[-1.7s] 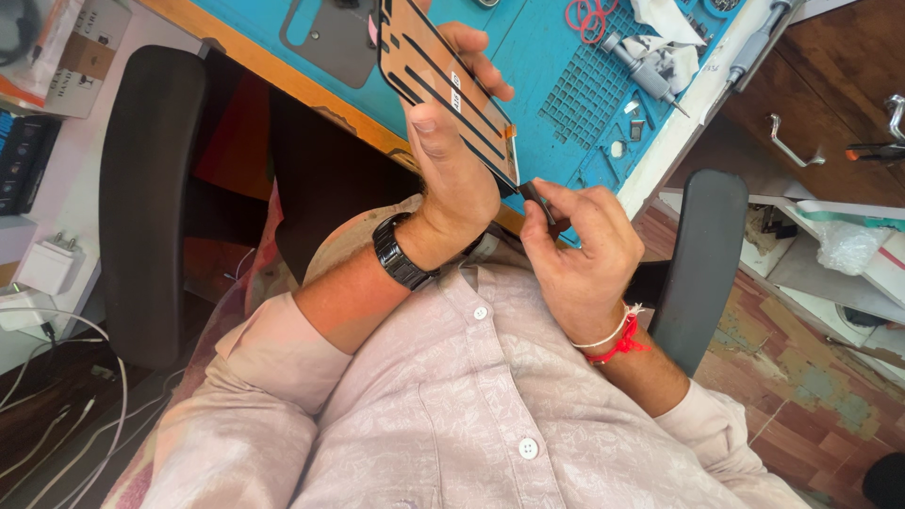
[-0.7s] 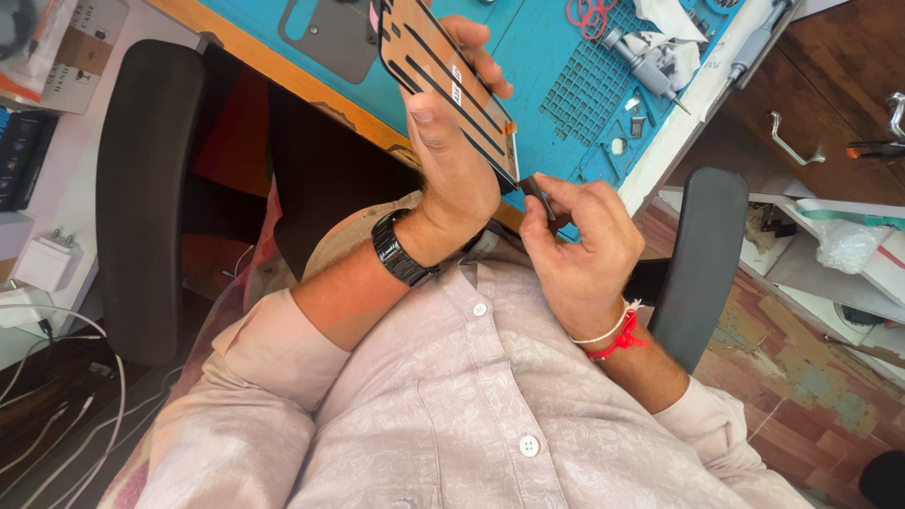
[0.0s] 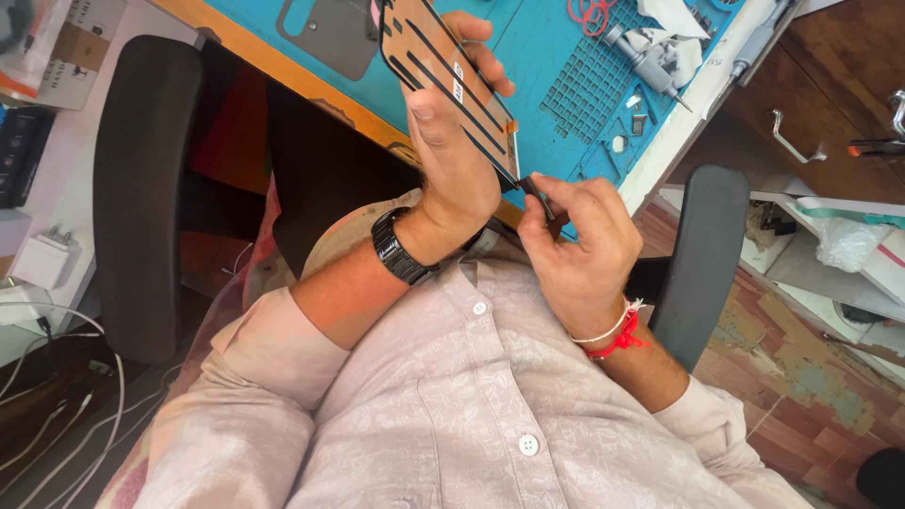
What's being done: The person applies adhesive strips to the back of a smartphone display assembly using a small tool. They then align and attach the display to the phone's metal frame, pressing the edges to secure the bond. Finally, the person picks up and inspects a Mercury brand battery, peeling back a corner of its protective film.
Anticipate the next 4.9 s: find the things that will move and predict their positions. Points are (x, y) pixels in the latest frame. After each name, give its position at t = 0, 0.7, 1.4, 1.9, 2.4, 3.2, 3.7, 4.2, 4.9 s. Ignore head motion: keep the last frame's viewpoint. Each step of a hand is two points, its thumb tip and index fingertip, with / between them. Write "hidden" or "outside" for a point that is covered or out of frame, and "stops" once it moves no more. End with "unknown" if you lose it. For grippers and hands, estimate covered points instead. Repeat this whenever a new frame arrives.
phone display assembly with copper-coloured back: (448, 76) (443, 80) (448, 71) (450, 64) (445, 67) (461, 68) (504, 63) (652, 63) (715, 113)
small flat metal blade: (533, 188) (549, 164) (644, 169) (779, 129) (548, 209) (552, 212) (600, 109) hidden hidden
left hand: (411, 120)/(469, 36) (386, 102)/(472, 29) (354, 57)/(487, 14) (350, 44)/(492, 7) (349, 54)/(484, 7) (360, 22)/outside outside (610, 123)/outside (565, 104)/(578, 47)
right hand: (531, 201)/(539, 177) (527, 194)/(537, 171) (625, 161)/(632, 167) (750, 145)/(749, 137) (538, 229)/(514, 195) (553, 212)/(572, 186) (579, 168)/(617, 98) (704, 148)/(678, 13) (834, 122)/(672, 50)

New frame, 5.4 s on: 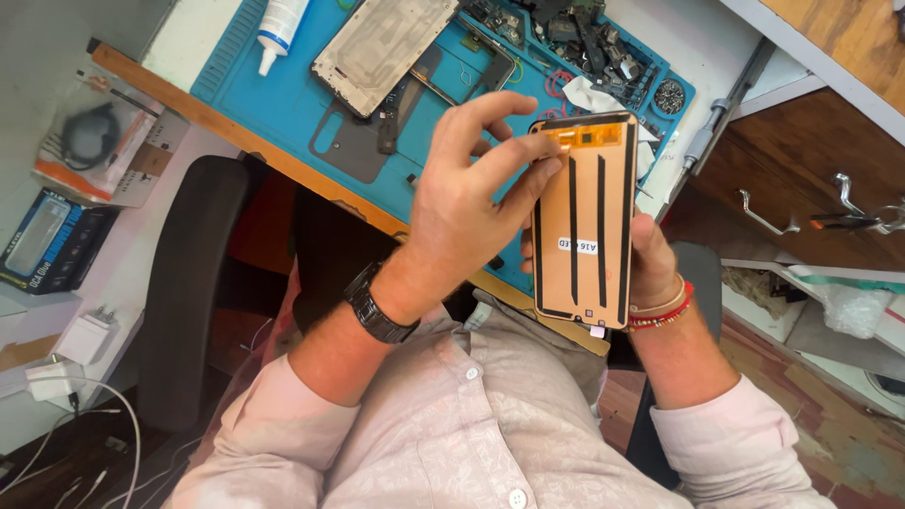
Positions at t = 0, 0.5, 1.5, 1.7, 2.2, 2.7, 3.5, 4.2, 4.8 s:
phone display assembly with copper-coloured back: (584, 222) (599, 199) (600, 195) (607, 192) (615, 183) (623, 175) (606, 176) (619, 191) (620, 190)
silver metal phone frame with black rim: (385, 44) (385, 44) hidden hidden (401, 91) (440, 130) (440, 144) (445, 151) (443, 154)
left hand: (553, 163)/(548, 142) (404, 99)/(333, 17) outside outside (294, 25)/outside (357, 47)/(466, 29) (366, 60)/(467, 52) (379, 71)/(475, 65) (378, 72)/(488, 73)
right hand: (652, 217)/(542, 187) (668, 184)/(560, 170) (676, 177)/(564, 170) (683, 174)/(568, 168) (698, 162)/(580, 156) (709, 163)/(588, 165) (696, 163)/(573, 159) (710, 186)/(576, 171) (710, 186)/(580, 171)

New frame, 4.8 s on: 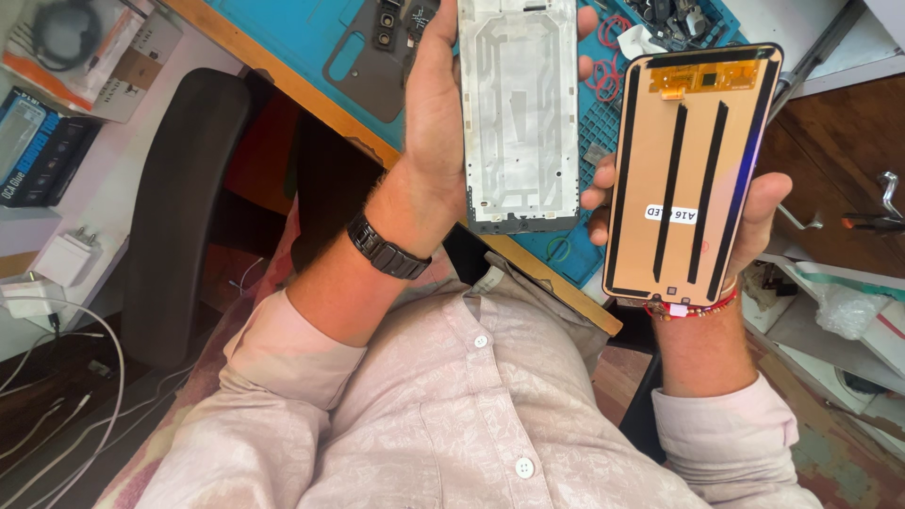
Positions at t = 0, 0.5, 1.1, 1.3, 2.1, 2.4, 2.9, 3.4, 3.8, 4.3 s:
phone display assembly with copper-coloured back: (689, 175) (682, 180) (683, 185) (683, 187) (681, 187) (679, 191) (676, 184) (674, 180) (676, 181) (667, 185)
silver metal phone frame with black rim: (519, 107) (520, 109) (527, 115) (527, 117) (534, 112) (535, 115) (535, 115) (531, 121) (537, 127) (558, 143)
left hand: outside/(578, 16) outside/(597, 9) outside/(613, 21) outside/(617, 23) outside/(626, 36) (475, 1)/(624, 40) outside/(615, 43) outside/(592, 9) outside (608, 95)/outside
right hand: (796, 184)/(644, 148) (787, 189)/(639, 149) (787, 196)/(637, 154) (785, 200)/(633, 157) (786, 202)/(630, 149) (784, 201)/(630, 150) (783, 192)/(630, 142) (787, 182)/(630, 141) (793, 184)/(629, 140) (785, 189)/(621, 146)

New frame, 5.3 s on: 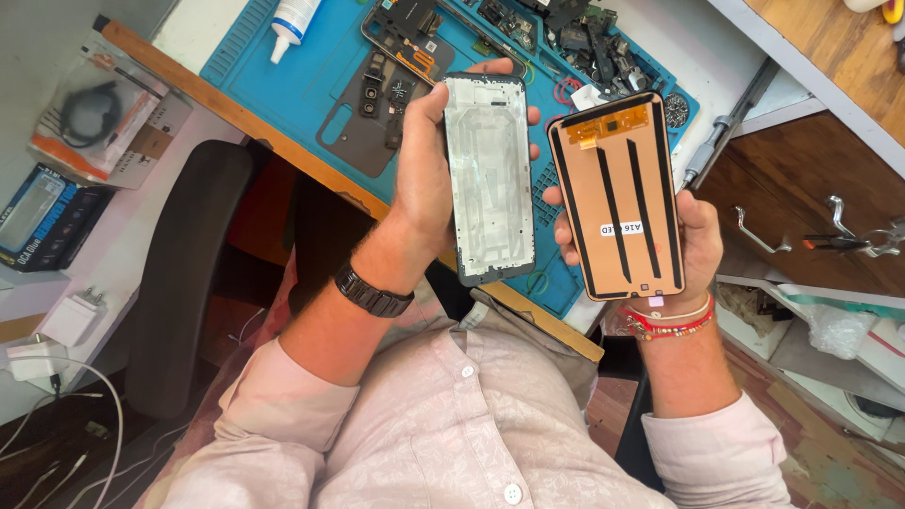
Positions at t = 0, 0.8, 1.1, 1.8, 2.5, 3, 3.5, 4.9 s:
phone display assembly with copper-coloured back: (618, 198) (625, 192) (610, 191) (608, 191) (603, 191) (591, 164) (604, 148) (585, 146)
silver metal phone frame with black rim: (489, 178) (511, 183) (500, 181) (499, 185) (505, 199) (510, 209) (509, 215) (509, 221)
left hand: (437, 85)/(510, 66) (476, 146)/(493, 89) (459, 140)/(491, 91) (455, 153)/(491, 92) unknown
right hand: (690, 192)/(583, 165) (699, 188)/(588, 157) (669, 178)/(574, 156) (672, 185)/(576, 160) (663, 189)/(570, 159) (662, 153)/(552, 141) (683, 139)/(560, 128) (674, 146)/(549, 135)

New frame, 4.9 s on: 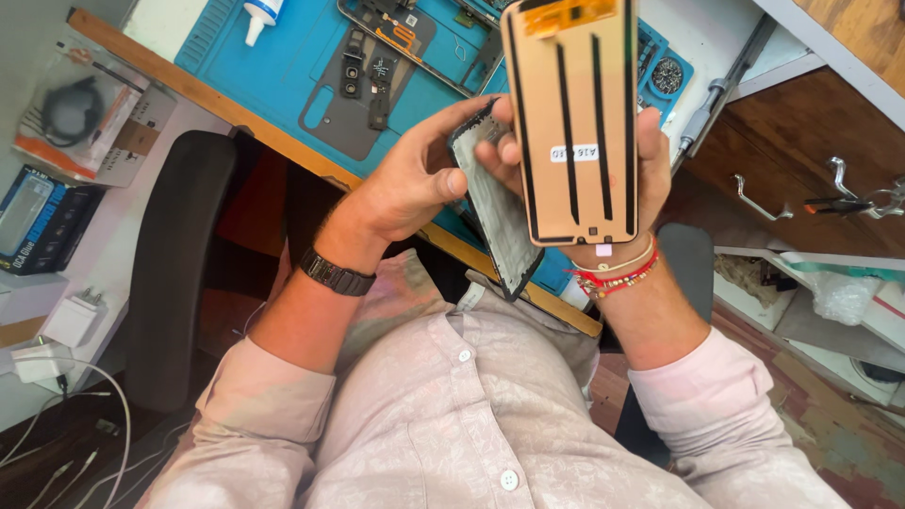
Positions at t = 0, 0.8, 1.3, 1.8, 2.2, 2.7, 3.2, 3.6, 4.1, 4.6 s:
phone display assembly with copper-coloured back: (574, 116) (538, 172) (520, 182) (510, 183) (508, 185) (508, 185) (516, 185) (510, 187) (509, 192) (517, 193)
left hand: (459, 183)/(499, 102) (480, 183)/(493, 89) (482, 170)/(488, 95) (486, 171)/(490, 97) (489, 173)/(490, 98) (490, 177)/(491, 97) (486, 175)/(494, 99) (488, 175)/(493, 98) (502, 175)/(498, 101) (514, 197)/(499, 101)
right hand: (669, 111)/(535, 107) (550, 207)/(543, 130) (525, 213)/(519, 143) (514, 222)/(514, 148) (502, 227)/(507, 147) (507, 228)/(512, 148) (524, 224)/(522, 148) (506, 227)/(510, 149) (501, 237)/(511, 152) (512, 250)/(524, 158)

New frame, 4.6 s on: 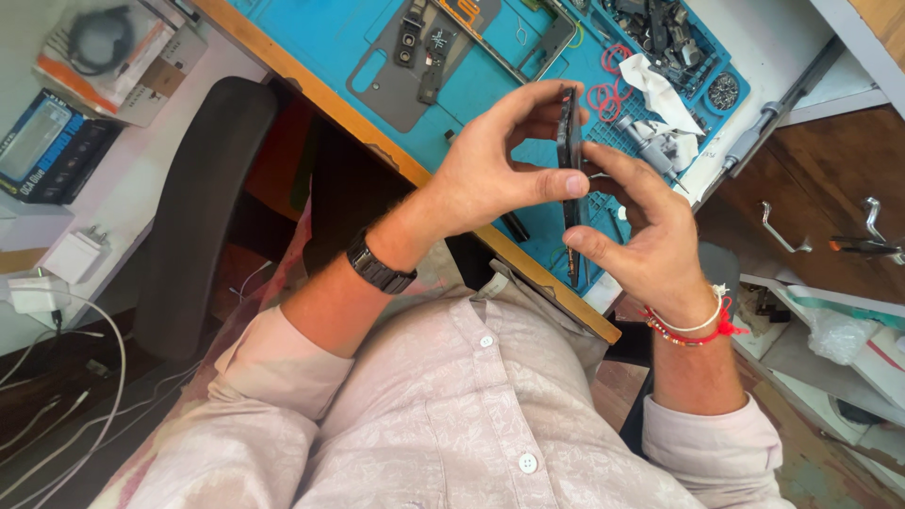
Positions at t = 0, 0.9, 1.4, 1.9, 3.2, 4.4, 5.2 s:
phone display assembly with copper-coloured back: (577, 184) (608, 193) (621, 208) (642, 228) (649, 273) (641, 308) (645, 320)
silver metal phone frame with black rim: (568, 185) (595, 192) (608, 207) (629, 227) (639, 269) (633, 301) (637, 313)
left hand: (577, 187)/(572, 86) (597, 260)/(605, 104) (589, 293)/(614, 123) (586, 319)/(627, 142) (590, 356)/(654, 186) (563, 379)/(642, 238) (563, 386)/(644, 249)
right hand: (562, 241)/(589, 149) (574, 267)/(617, 181) (584, 292)/(628, 200) (590, 305)/(637, 221) (619, 317)/(648, 262) (622, 338)/(640, 310) (626, 351)/(641, 321)

